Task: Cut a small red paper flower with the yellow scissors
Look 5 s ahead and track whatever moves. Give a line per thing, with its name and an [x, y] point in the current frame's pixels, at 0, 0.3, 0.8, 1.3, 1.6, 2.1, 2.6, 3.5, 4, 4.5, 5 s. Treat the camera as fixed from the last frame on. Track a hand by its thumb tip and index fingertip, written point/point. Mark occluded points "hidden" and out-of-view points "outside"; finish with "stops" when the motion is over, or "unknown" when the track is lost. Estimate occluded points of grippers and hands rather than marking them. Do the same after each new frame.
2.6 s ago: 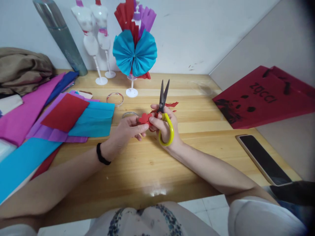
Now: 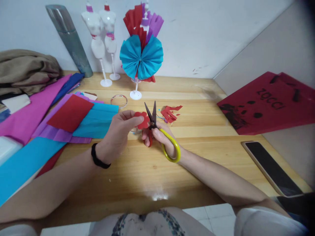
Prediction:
left hand: [149, 118]/[143, 124] [148, 121]/[140, 124] [148, 120]/[139, 123] [146, 121]/[140, 123] [146, 121]/[140, 123] [145, 120]/[138, 124] [146, 121]/[138, 124] [145, 121]/[137, 124] [145, 120]/[137, 125] [144, 121]/[138, 124] [146, 120]/[139, 124]
right hand: [152, 128]/[145, 131] [148, 132]/[144, 137] [146, 135]/[143, 137] [145, 135]/[143, 135] [145, 135]/[142, 135] [144, 134]/[144, 136] [144, 132]/[144, 136] [144, 133]/[146, 138] [144, 133]/[147, 138] [145, 133]/[145, 137] [146, 134]/[148, 140]

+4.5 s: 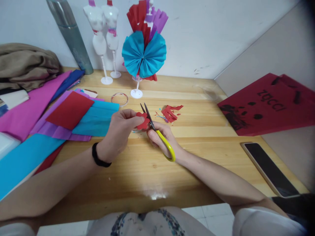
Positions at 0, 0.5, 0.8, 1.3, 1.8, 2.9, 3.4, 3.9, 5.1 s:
yellow-handled scissors: [154, 128] [154, 128] [153, 128] [153, 129] [153, 128] [154, 132] [156, 130] [166, 122] [172, 117]
small red paper flower: [143, 121] [143, 120] [143, 121] [143, 121] [143, 121] [138, 121] [138, 121] [145, 129] [149, 123]
left hand: [146, 119]/[139, 123] [148, 118]/[141, 122] [147, 119]/[139, 123] [145, 119]/[138, 123] [146, 119]/[141, 121] [144, 120]/[139, 121] [143, 122]/[139, 121] [150, 130]/[148, 134] [158, 131]/[155, 128]
right hand: [147, 131]/[146, 136] [148, 133]/[149, 139] [147, 132]/[147, 138] [145, 132]/[146, 136] [147, 131]/[148, 136] [148, 133]/[148, 141] [148, 131]/[146, 131] [145, 131]/[151, 118] [152, 122]/[158, 114]

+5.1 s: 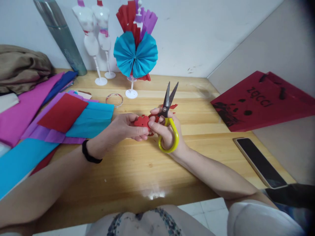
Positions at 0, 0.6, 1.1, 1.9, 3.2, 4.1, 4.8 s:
yellow-handled scissors: [164, 116] [159, 118] [164, 115] [165, 114] [155, 120] [159, 119] [159, 117]
small red paper flower: [143, 123] [143, 126] [145, 121] [146, 120] [136, 118] [142, 128] [146, 127]
left hand: [152, 131]/[149, 128] [146, 130]/[144, 134] [152, 129]/[147, 129] [125, 95]/[136, 118] [141, 115]/[135, 117] [149, 125]/[146, 128] [141, 131]/[144, 135]
right hand: [146, 122]/[151, 114] [142, 125]/[148, 114] [147, 121]/[152, 112] [151, 119]/[155, 110] [145, 123]/[144, 120] [141, 127]/[146, 117] [145, 124]/[146, 117]

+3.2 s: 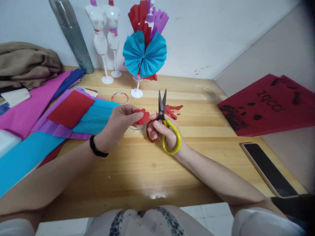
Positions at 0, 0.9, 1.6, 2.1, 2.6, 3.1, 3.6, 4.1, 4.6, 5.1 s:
yellow-handled scissors: [161, 119] [166, 119] [165, 117] [169, 117] [166, 118] [157, 130] [157, 132] [158, 131] [160, 127] [163, 119]
small red paper flower: [142, 117] [148, 127] [152, 126] [148, 122] [144, 118] [143, 118] [139, 117] [136, 116] [137, 113] [145, 123]
left hand: [147, 114]/[142, 116] [155, 124]/[152, 127] [147, 130]/[150, 135] [145, 108]/[146, 117] [151, 119]/[148, 123] [149, 121]/[144, 124] [144, 119]/[142, 121] [143, 120]/[138, 119] [144, 116]/[140, 116] [154, 127]/[150, 127]
right hand: [152, 122]/[150, 120] [147, 126]/[152, 116] [151, 123]/[152, 116] [150, 122]/[155, 113] [154, 121]/[153, 116] [158, 131]/[145, 133] [152, 138]/[144, 136] [150, 137]/[144, 134] [154, 127]/[148, 126] [146, 127]/[151, 114]

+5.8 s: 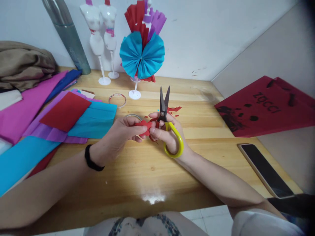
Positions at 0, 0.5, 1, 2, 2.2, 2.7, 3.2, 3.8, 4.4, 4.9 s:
yellow-handled scissors: [163, 120] [160, 127] [167, 128] [163, 121] [164, 121] [164, 122] [161, 130] [155, 134] stops
small red paper flower: [144, 128] [139, 121] [133, 118] [150, 133] [151, 133] [146, 130] [142, 125] stops
left hand: [150, 129]/[147, 133] [144, 122]/[138, 125] [139, 121]/[134, 123] [145, 139]/[146, 143] [145, 133]/[147, 134] [153, 132]/[146, 135] [144, 125]/[140, 127] [139, 125]/[138, 129] [140, 125]/[137, 130] unknown
right hand: [145, 129]/[150, 117] [158, 131]/[146, 129] [159, 137]/[152, 133] [148, 131]/[148, 121] [149, 132]/[149, 120] [146, 133]/[149, 119] [157, 137]/[147, 132] [149, 146]/[142, 136] [146, 147]/[140, 136] [147, 144]/[142, 138]

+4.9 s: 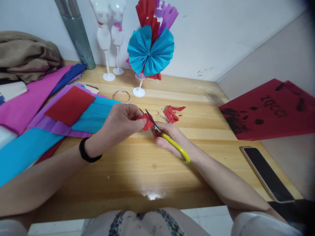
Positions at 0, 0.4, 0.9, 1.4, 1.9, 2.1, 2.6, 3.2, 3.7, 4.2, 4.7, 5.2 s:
yellow-handled scissors: [159, 132] [160, 131] [161, 131] [161, 130] [161, 132] [161, 132] [160, 133] [160, 132] [173, 121] [174, 117] stops
small red paper flower: [147, 122] [147, 121] [149, 121] [150, 123] [150, 125] [151, 125] [151, 126] [151, 125] [151, 126] [154, 126] stops
right hand: [152, 141]/[145, 135] [154, 139]/[155, 139] [155, 138]/[152, 138] [157, 138]/[154, 139] [157, 141]/[154, 141] [156, 141]/[147, 138] [155, 140]/[151, 141] [156, 140]/[155, 143] [150, 131]/[156, 116] [152, 126]/[158, 115] [152, 126]/[157, 114] [154, 123]/[159, 113]

